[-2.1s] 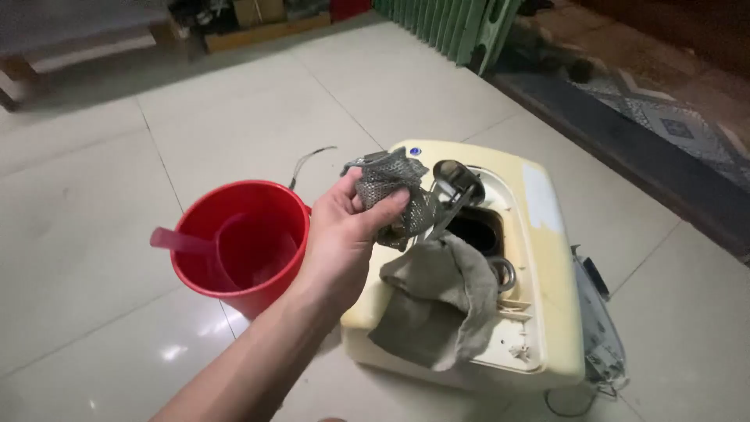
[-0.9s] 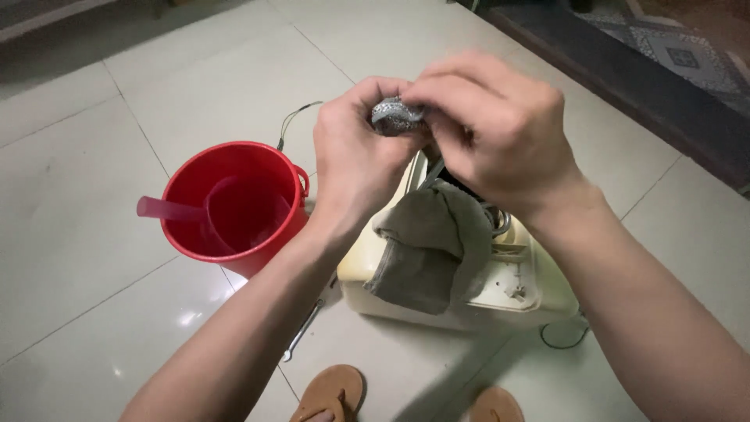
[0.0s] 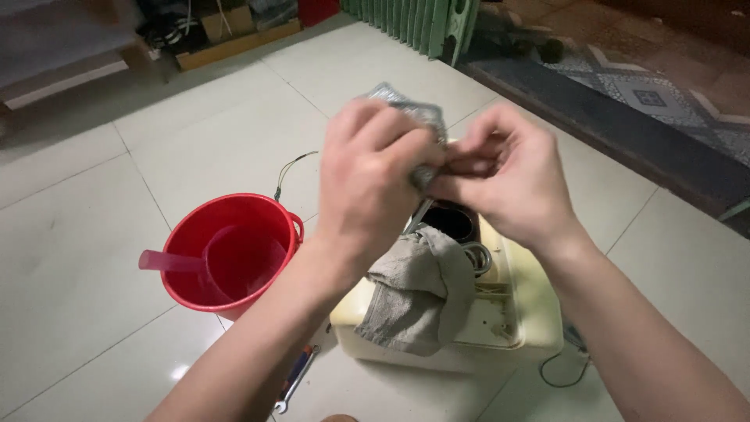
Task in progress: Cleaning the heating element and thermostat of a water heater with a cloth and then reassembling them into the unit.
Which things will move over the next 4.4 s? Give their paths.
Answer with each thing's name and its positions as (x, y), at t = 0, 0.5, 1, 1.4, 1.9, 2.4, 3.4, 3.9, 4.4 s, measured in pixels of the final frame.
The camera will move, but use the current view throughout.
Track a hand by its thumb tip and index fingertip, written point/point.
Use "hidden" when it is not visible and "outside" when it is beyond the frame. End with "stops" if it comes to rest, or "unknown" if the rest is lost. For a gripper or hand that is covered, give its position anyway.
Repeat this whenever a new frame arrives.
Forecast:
silver mesh scouring cloth: (410, 117) (398, 142) (461, 145) (412, 148) (414, 167) (416, 163) (439, 160) (442, 167) (420, 192)
bent metal bracket: (450, 152) (443, 133) (446, 112) (389, 141) (393, 155) (392, 156) (458, 183) (441, 171) (422, 158)
left hand: (433, 157)/(436, 155) (391, 135)/(408, 106) (421, 186)/(419, 105) (410, 154)/(376, 106) (401, 161)/(396, 163) (406, 162)/(398, 170) (439, 182)/(429, 179) (444, 196)/(441, 189) (408, 196)/(398, 171)
right hand: (437, 190)/(469, 154) (462, 166)/(496, 135) (459, 150)/(466, 125) (404, 181)/(412, 190) (412, 194)/(410, 184) (418, 188)/(417, 184) (456, 205)/(456, 153) (464, 216)/(451, 182) (438, 163)/(440, 140)

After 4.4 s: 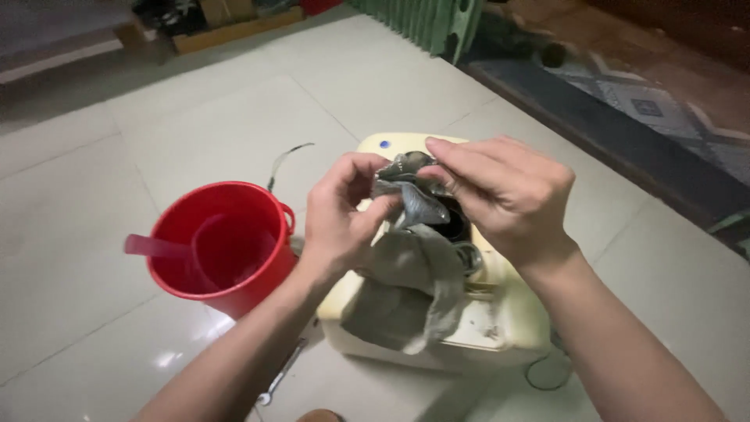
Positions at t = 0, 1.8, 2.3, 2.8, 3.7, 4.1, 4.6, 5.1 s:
silver mesh scouring cloth: (410, 197) (432, 152) (435, 167) (408, 170) (384, 162) (401, 142) (404, 153) (412, 148)
bent metal bracket: (412, 164) (471, 128) (453, 137) hidden hidden hidden (440, 168) (442, 167)
left hand: (398, 201)/(389, 176) (413, 115)/(432, 144) (395, 129)/(445, 127) (410, 174)/(411, 157) (368, 139)/(385, 170) (416, 169)/(414, 167) (413, 191)/(427, 169) (419, 187)/(424, 182)
right hand: (428, 170)/(429, 147) (495, 160)/(513, 122) (459, 155)/(457, 139) (436, 188)/(427, 167) (406, 206)/(399, 159) (439, 193)/(431, 152) (456, 181)/(451, 147) (452, 183)/(435, 147)

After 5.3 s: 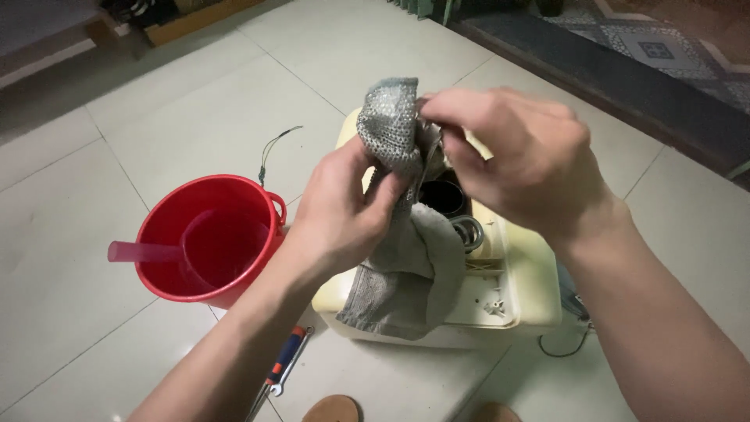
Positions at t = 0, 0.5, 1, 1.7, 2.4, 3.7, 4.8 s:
silver mesh scouring cloth: (391, 127) (392, 137) (405, 136) (415, 152) (428, 177) (373, 127) (386, 174)
bent metal bracket: (429, 131) (440, 133) (448, 135) (443, 144) (462, 154) (433, 136) hidden
left hand: (396, 177)/(415, 160) (404, 162)/(386, 179) (393, 188)/(393, 175) (395, 141)/(423, 136) (401, 147)/(437, 170) (395, 156)/(393, 149) (400, 194)/(383, 195)
right hand: (449, 124)/(434, 102) (453, 143)/(410, 124) (466, 115)/(452, 96) (460, 139)/(449, 115) (463, 139)/(451, 124) (417, 153)/(437, 102) (419, 151)/(395, 135)

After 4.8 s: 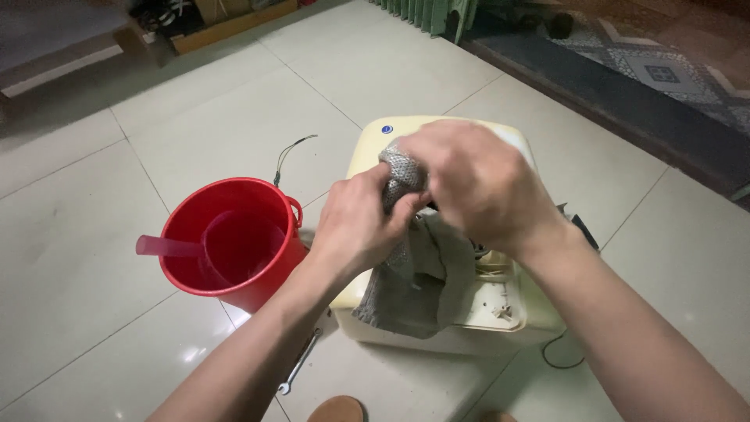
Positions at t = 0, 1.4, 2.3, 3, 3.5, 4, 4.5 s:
silver mesh scouring cloth: (401, 176) (261, 248) stops
light grey rag: hidden (438, 268) (404, 194) (332, 163) (368, 190) (424, 169) (409, 169)
bent metal bracket: hidden (467, 155) (459, 117) (459, 116) (457, 116) hidden hidden
left hand: (411, 198)/(396, 198) (447, 300)/(449, 222) (373, 164)/(394, 183) (300, 65)/(315, 90) (361, 145)/(374, 132) (399, 172)/(398, 144) (422, 141)/(398, 171)
right hand: (431, 157)/(410, 141) (499, 153)/(487, 127) (481, 148)/(506, 107) (484, 148)/(512, 107) (479, 151)/(498, 109) (476, 159)/(479, 143) (377, 268)/(388, 162)

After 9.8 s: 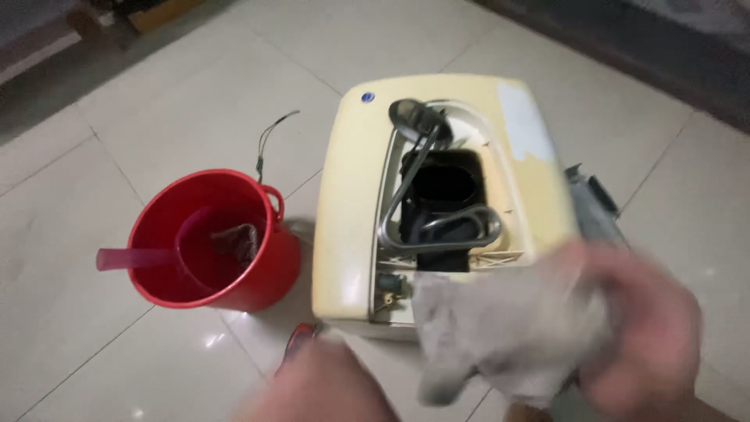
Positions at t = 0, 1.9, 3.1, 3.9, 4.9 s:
light grey rag: (504, 328) (482, 266) (434, 187) (476, 221) (341, 107)
bent metal bracket: hidden hidden hidden (462, 273) (485, 127)
left hand: (359, 378)/(364, 375) outside/(328, 418) (345, 149)/(384, 139) (437, 232)/(440, 178) (334, 137)/(324, 106)
right hand: (571, 310)/(541, 276) (481, 266)/(467, 259) (545, 133)/(530, 116) (451, 259)/(456, 194) (481, 159)/(497, 114)

